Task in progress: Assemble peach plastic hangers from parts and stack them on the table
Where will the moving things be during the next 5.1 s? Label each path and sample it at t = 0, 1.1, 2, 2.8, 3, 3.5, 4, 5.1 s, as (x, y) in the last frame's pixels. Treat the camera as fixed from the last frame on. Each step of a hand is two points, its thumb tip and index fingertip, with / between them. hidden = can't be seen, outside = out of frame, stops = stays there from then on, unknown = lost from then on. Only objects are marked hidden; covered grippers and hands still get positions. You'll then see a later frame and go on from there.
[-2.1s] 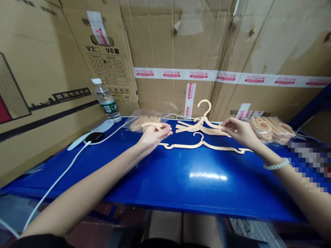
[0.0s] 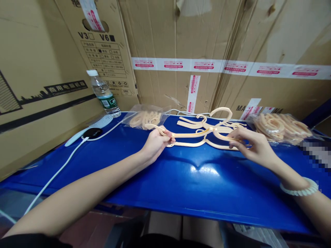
peach plastic hanger: (213, 129) (210, 143) stops
peach hanger end piece: (157, 128) (154, 154) (159, 144) (158, 146) (158, 146) (158, 146) (159, 144) (162, 143)
left hand: (174, 136)/(166, 134) (187, 161)/(193, 155) (189, 166)/(192, 153) (188, 166)/(191, 150) (188, 165)/(190, 149) (188, 163)/(191, 149) (188, 165)/(190, 147) (192, 167)/(192, 151)
right hand: (230, 142)/(230, 143) (232, 156)/(233, 154) (230, 156)/(228, 150) (230, 153)/(227, 150) (231, 153)/(228, 150) (232, 154)/(228, 151) (234, 154)/(230, 150) (248, 156)/(243, 146)

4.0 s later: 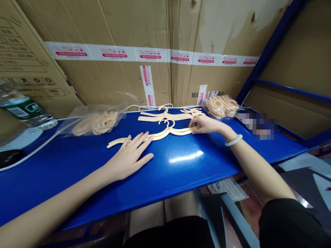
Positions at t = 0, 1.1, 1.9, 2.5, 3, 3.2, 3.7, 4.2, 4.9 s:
peach plastic hanger: hidden hidden hidden hidden (162, 113) (162, 113) (162, 113) (162, 113) (172, 105)
peach hanger end piece: (116, 143) (119, 141) (120, 138) (120, 137) (120, 137) (120, 137) (120, 137) (120, 137) hidden
peach hanger end piece: hidden hidden hidden (191, 110) (191, 110) (190, 109) (152, 116) (130, 125) (105, 119)
left hand: (152, 154)/(153, 137) (155, 155)/(155, 140) (154, 156)/(159, 145) (153, 152)/(159, 144) (152, 151)/(159, 144) (153, 152)/(160, 145) (156, 143)/(156, 133) (147, 132)/(143, 137) (131, 122)/(127, 122)
right hand: (192, 132)/(190, 130) (203, 131)/(200, 125) (191, 131)/(190, 126) (199, 114)/(197, 114) (195, 109)/(195, 108) (195, 110)/(194, 108) (161, 127)/(159, 122) (166, 122)/(166, 121) (188, 113)/(187, 109)

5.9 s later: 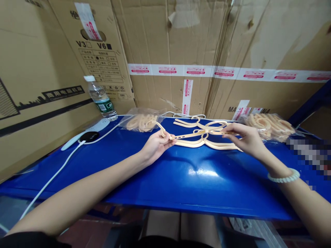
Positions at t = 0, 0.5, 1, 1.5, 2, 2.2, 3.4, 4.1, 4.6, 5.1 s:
peach plastic hanger: (206, 130) (204, 123) (200, 141) (203, 143) stops
peach plastic hanger: hidden hidden (198, 125) (198, 125) (198, 125) (198, 125) (198, 125) (198, 125) (198, 125) (204, 116)
peach hanger end piece: (161, 128) (152, 129) (157, 147) (158, 144) (159, 144) (160, 144) (160, 144) hidden hidden hidden
peach hanger end piece: hidden hidden hidden hidden hidden (225, 124) (227, 123) (181, 144) (166, 135) (159, 129)
left hand: (173, 136)/(168, 137) (170, 132)/(163, 133) (191, 175)/(196, 173) (191, 174)/(192, 161) (190, 174)/(191, 162) (190, 174)/(191, 162) (190, 176)/(196, 173) (191, 151)/(188, 152) (179, 140)/(178, 140) (176, 133)/(171, 135)
right hand: (223, 134)/(223, 134) (221, 138)/(220, 136) (219, 149)/(222, 149) (222, 154)/(224, 154) (225, 153)/(225, 153) (226, 150)/(224, 150) (227, 124)/(230, 123) (190, 149)/(192, 149) (218, 131)/(217, 131) (223, 128)/(224, 126)

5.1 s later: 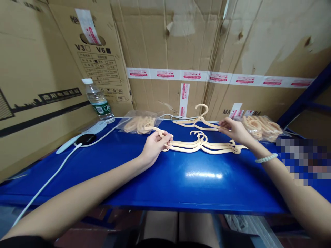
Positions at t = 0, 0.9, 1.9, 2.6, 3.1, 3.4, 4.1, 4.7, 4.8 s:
peach plastic hanger: (201, 118) (209, 133) (206, 119) (201, 149) (201, 146) stops
peach hanger end piece: (158, 131) (163, 131) (156, 127) (157, 146) (158, 146) (158, 147) (158, 147) hidden hidden
left hand: (175, 135)/(170, 136) (174, 137)/(169, 139) (178, 145)/(177, 140) (187, 174)/(192, 168) (187, 174)/(194, 166) (187, 173)/(192, 167) (188, 169)/(194, 166) (188, 167)/(193, 165) (187, 164)/(193, 162)
right hand: (218, 129)/(219, 127) (224, 141)/(224, 139) (225, 141)/(222, 136) (225, 158)/(227, 157) (222, 152)/(226, 150) (226, 137)/(233, 140) (225, 125)/(222, 125) (221, 125)/(220, 126) (220, 122)/(217, 123)

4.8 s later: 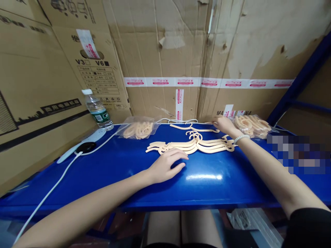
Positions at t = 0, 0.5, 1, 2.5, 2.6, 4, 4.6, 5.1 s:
peach plastic hanger: (191, 127) (191, 127) (191, 127) (205, 135) (204, 136) (199, 137) (207, 121) (198, 143)
peach hanger end piece: (213, 123) (185, 140) (170, 133) (159, 134) (159, 134) (155, 135) (159, 128) (160, 150)
left hand: (185, 163)/(189, 161) (185, 153)/(185, 154) (176, 139)/(172, 146) (171, 137)/(166, 142) (171, 137)/(166, 142) (170, 140)/(162, 143) (178, 149)/(177, 153) (187, 174)/(188, 164)
right hand: (213, 123)/(211, 124) (182, 147)/(183, 147) (204, 130)/(203, 131) (217, 139)/(215, 138) (217, 140)/(215, 139) (213, 145)/(211, 146) (218, 138)/(217, 134) (216, 152)/(218, 151)

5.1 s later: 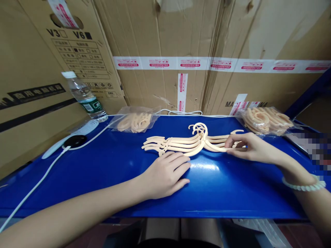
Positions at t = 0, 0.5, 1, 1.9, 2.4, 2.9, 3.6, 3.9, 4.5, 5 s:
peach plastic hanger: (198, 134) (198, 134) (194, 126) (190, 121) stops
peach plastic hanger: (199, 137) (199, 137) (195, 128) (191, 124) stops
peach plastic hanger: (201, 140) (201, 140) (196, 131) (192, 126) stops
peach plastic hanger: (202, 143) (202, 143) (197, 133) (193, 128) stops
peach plastic hanger: (204, 141) (203, 143) (198, 135) (193, 130) (194, 130) (194, 130) (194, 130) (194, 130) (195, 130) (197, 132)
peach hanger end piece: (156, 149) (154, 150) (154, 137) (153, 131) (154, 129) (154, 129) (154, 129) (154, 129) (155, 130) (156, 131)
left hand: (189, 179)/(191, 166) (188, 180)/(190, 165) (183, 168)/(186, 153) (179, 154)/(179, 145) (178, 152)/(177, 142) (178, 155)/(179, 149) (178, 156)/(180, 151) (177, 156)/(180, 151) (178, 157)/(181, 152) (179, 157)/(182, 153)
right hand: (226, 153)/(227, 150) (223, 151)/(226, 151) (219, 143)/(214, 140) (220, 141)/(214, 136) (223, 140)/(218, 135) (228, 137)/(223, 134) (232, 134)/(242, 139) (228, 137)/(227, 136) (224, 139)/(218, 135) (224, 141)/(223, 140)

